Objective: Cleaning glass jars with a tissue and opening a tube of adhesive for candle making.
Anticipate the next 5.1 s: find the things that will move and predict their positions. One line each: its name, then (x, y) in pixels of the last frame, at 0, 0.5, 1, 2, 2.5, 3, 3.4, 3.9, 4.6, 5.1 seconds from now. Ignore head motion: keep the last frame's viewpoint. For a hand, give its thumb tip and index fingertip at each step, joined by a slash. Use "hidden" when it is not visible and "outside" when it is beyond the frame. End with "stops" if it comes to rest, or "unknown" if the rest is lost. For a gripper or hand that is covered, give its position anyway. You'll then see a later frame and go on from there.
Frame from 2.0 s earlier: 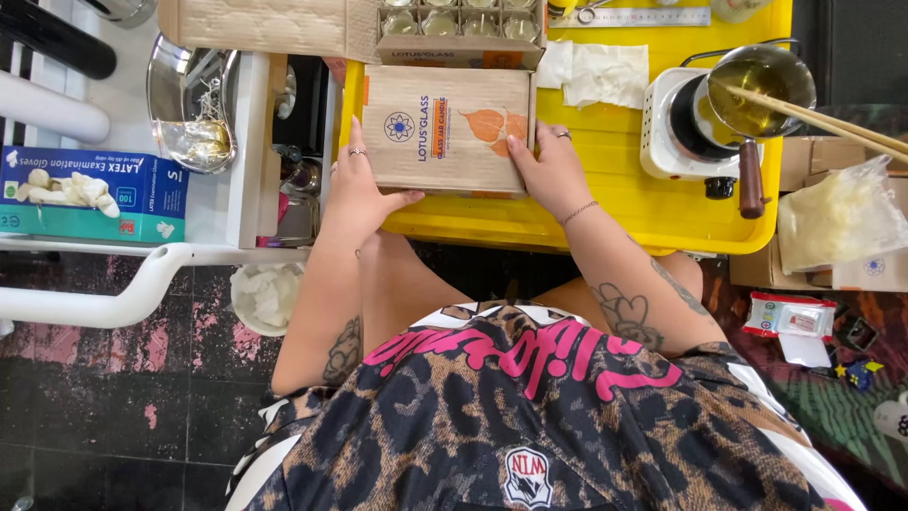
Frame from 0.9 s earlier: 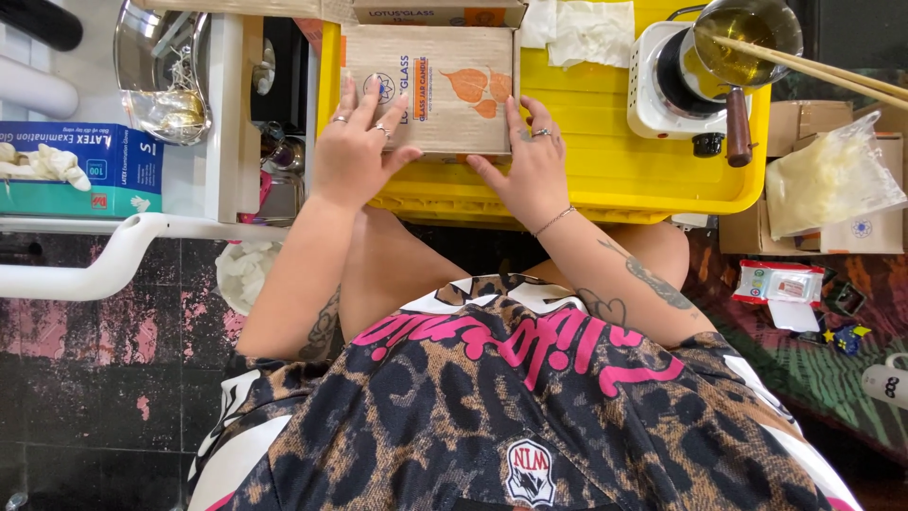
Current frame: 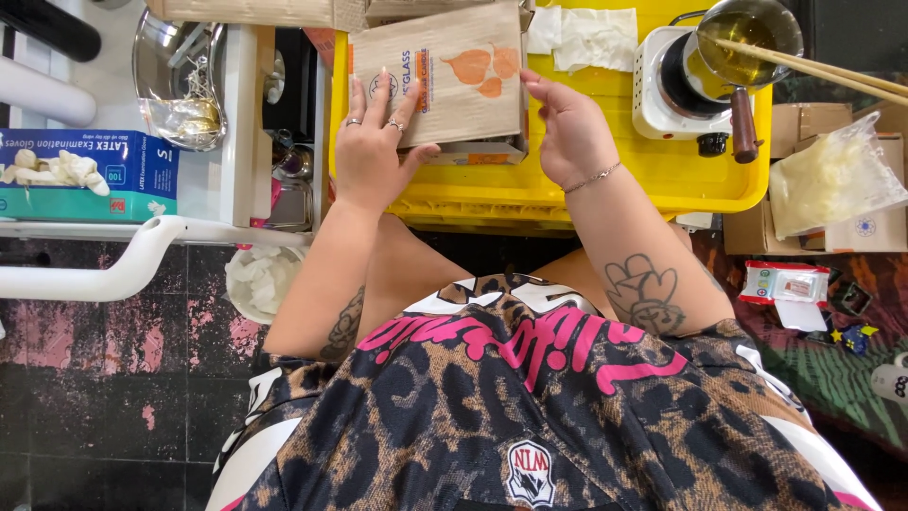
Lotus Glass cardboard box: (437, 88) (445, 97) (449, 109) (457, 120) (458, 126) (454, 124) (454, 119) (450, 124) (449, 115) (447, 109)
left hand: (440, 149)/(416, 85) (263, 131)/(286, 136) (287, 162)/(231, 169) (390, 66)/(411, 55) (389, 46)/(395, 32) (395, 49)/(363, 20) (398, 47)/(366, 22) (413, 186)/(409, 168) (406, 184)/(416, 183) (417, 173)/(406, 177)
right hand: (536, 87)/(520, 72) (506, 152)/(515, 108) (509, 157)/(521, 116) (528, 64)/(518, 67) (523, 47)/(519, 48) (513, 51)/(531, 38) (520, 41)/(535, 38) (502, 195)/(504, 187) (510, 184)/(509, 188) (488, 171)/(502, 174)

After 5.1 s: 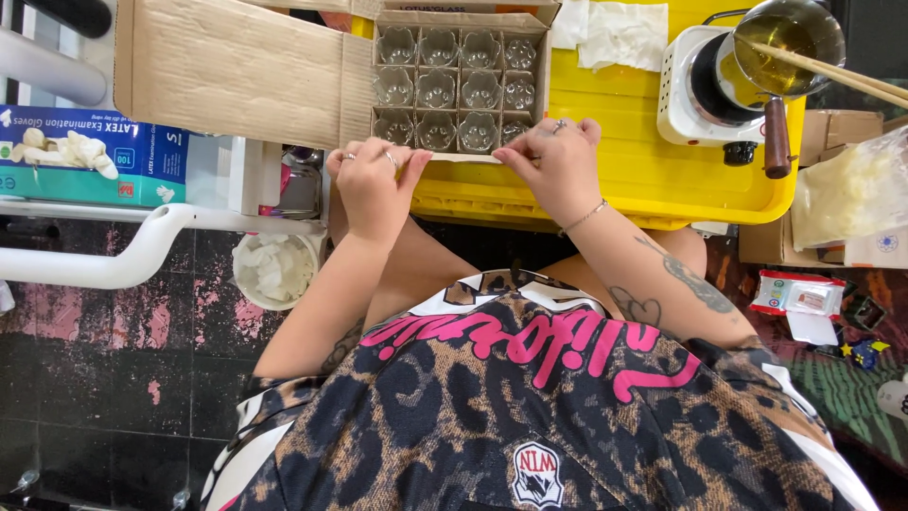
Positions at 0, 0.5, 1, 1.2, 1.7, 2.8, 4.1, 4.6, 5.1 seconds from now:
small glass jar: (515, 132) (515, 132) (512, 138) (511, 139) (531, 115) (534, 123) (519, 137) stops
small glass jar: (519, 94) (519, 94) (519, 94) (519, 94) (519, 94) (519, 94) (520, 92) (519, 89) (529, 70)
left hand: (425, 155)/(414, 158) (435, 154)/(426, 155) (435, 151)/(430, 139) (436, 168)/(451, 161) (442, 172)/(456, 167) (440, 167)/(452, 163) (436, 168)/(452, 161) (437, 169)/(447, 161) (447, 159)/(454, 152)
right hand: (498, 155)/(512, 159) (489, 163)/(501, 163) (507, 157)/(519, 136) (515, 158)/(526, 132) (551, 117)/(558, 75) (534, 150)/(534, 103) (519, 100)/(529, 77) (515, 105)/(532, 61) (544, 69)/(567, 40)

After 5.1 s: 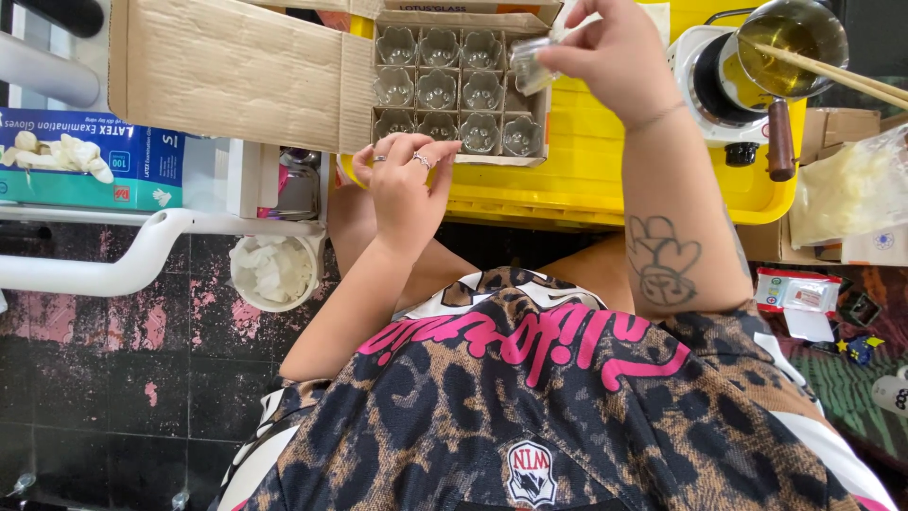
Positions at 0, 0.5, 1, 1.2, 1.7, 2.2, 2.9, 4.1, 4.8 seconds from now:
small glass jar: (532, 65) (512, 79) (522, 76) (524, 74) (520, 81) (527, 96) stops
small glass jar: (523, 44) (523, 44) (523, 44) (523, 44) (523, 44) (517, 48) (527, 51) (564, 17) (514, 43)
left hand: (449, 155)/(455, 148) (529, 112)/(501, 45) (502, 104)/(498, 61) (497, 106)/(490, 65) (509, 114)/(480, 57) (474, 139)/(456, 118) (463, 148)/(455, 139) (507, 92)/(494, 55) (509, 64)/(499, 2)
right hand: (546, 64)/(569, 34) (550, 88)/(531, 55) (505, 103)/(520, 50) (503, 105)/(516, 58) (521, 78)/(530, 62) (506, 67)/(548, 33) (521, 63)/(556, 45) (579, 11)/(575, 29) (580, 123)/(562, 114)

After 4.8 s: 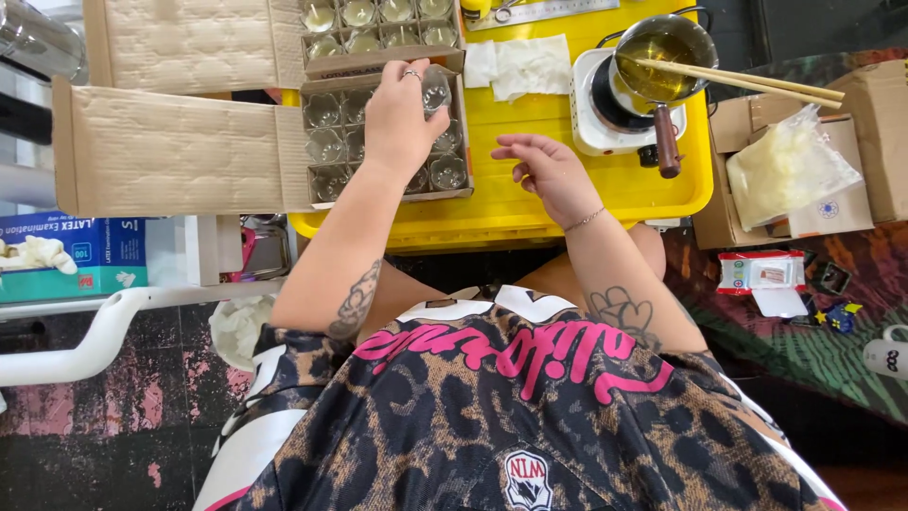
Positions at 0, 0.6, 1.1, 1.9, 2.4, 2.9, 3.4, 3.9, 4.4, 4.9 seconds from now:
Lotus Glass cardboard box: (386, 139) (386, 139) (386, 139) (395, 146) (408, 154) (408, 145) (425, 129) (417, 136) (371, 130) (371, 130)
small glass jar: (433, 92) (437, 92) (434, 94) (428, 113) stops
left hand: (443, 107)/(422, 55) (444, 110)/(407, 47) (441, 107)/(406, 45) (415, 224)/(431, 203) (426, 231)/(436, 213) (359, 237)/(341, 228) (266, 207)/(237, 200) (353, 175)/(364, 153) (315, 108)/(315, 108) (337, 63)/(314, 56)
right hand: (517, 148)/(501, 143) (517, 165)/(508, 161) (507, 173)/(499, 167) (472, 218)/(462, 195) (471, 219)/(479, 200) (458, 217)/(463, 192) (464, 214)/(466, 186) (395, 185)/(444, 113) (487, 158)/(518, 134) (507, 167)/(537, 132)

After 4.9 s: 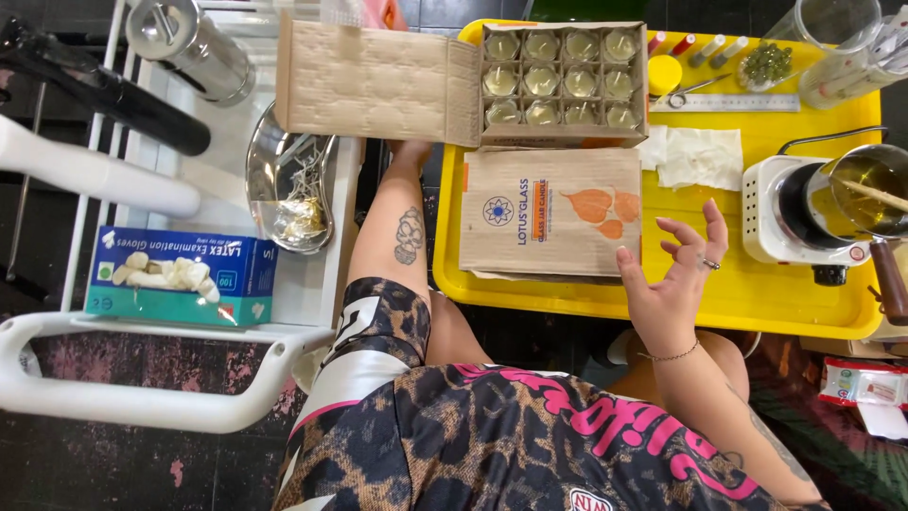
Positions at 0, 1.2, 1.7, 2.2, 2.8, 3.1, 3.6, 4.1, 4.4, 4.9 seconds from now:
Lotus Glass cardboard box: (550, 213) (550, 213) (550, 213) (550, 213) (507, 250) (482, 230) (484, 223) (496, 213) stops
small glass jar: (486, 206) (486, 206) (486, 206) (486, 206) (486, 206) (486, 206) (486, 206) (440, 198) (441, 184) (441, 161)
white tissue: hidden hidden (416, 323) (607, 269) (577, 328) (592, 301) (588, 283) stops
pink plastic packet: hidden (385, 149) (361, 143) (398, 157) hidden hidden hidden hidden hidden hidden
left hand: (439, 103)/(415, 91) (358, 133)/(351, 109) (340, 139)/(335, 117) (465, 187)/(459, 169) (407, 233)/(392, 220) (292, 218)/(200, 237) (323, 212)/(234, 215) (448, 187)/(439, 184) (434, 163)/(408, 153) (425, 149)/(406, 136)
right hand: (622, 252)/(663, 225) (365, 245)/(375, 225) (428, 321)/(422, 310) (641, 213)/(645, 181) (568, 267)/(548, 237) (590, 248)/(575, 234) (576, 237)/(576, 216) (602, 234)/(611, 207) (617, 246)/(623, 221) (609, 253)/(613, 231)

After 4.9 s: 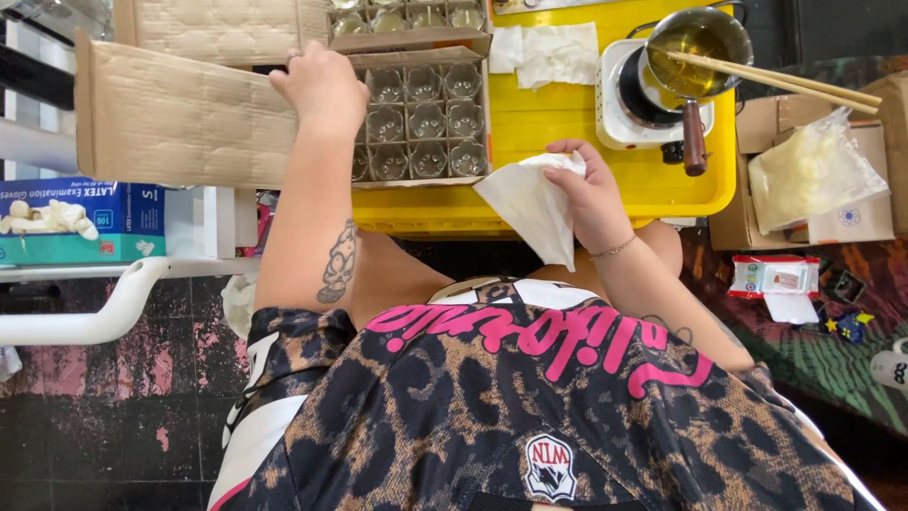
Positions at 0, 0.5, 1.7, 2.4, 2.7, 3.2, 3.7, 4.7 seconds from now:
small glass jar: (347, 72) (338, 53) (515, 203) (492, 206) (482, 207) (489, 220) (480, 206) (476, 198)
white tissue: (536, 202) (529, 206) (527, 193) (561, 181) (502, 211) (512, 210) (511, 193) (507, 181)
left hand: (359, 90)/(337, 78) (332, 52)/(329, 58) (529, 227)/(511, 183) (506, 222)/(474, 187) (507, 235)/(462, 174) (490, 236)/(495, 193) (470, 203)/(491, 189) (469, 219)/(479, 194)
right hand: (550, 171)/(553, 149) (549, 194)/(547, 156) (542, 176)/(499, 163) (568, 156)/(552, 148) (524, 220)/(531, 220) (513, 228)/(534, 165) (504, 205)/(499, 143) (502, 211)/(503, 133)

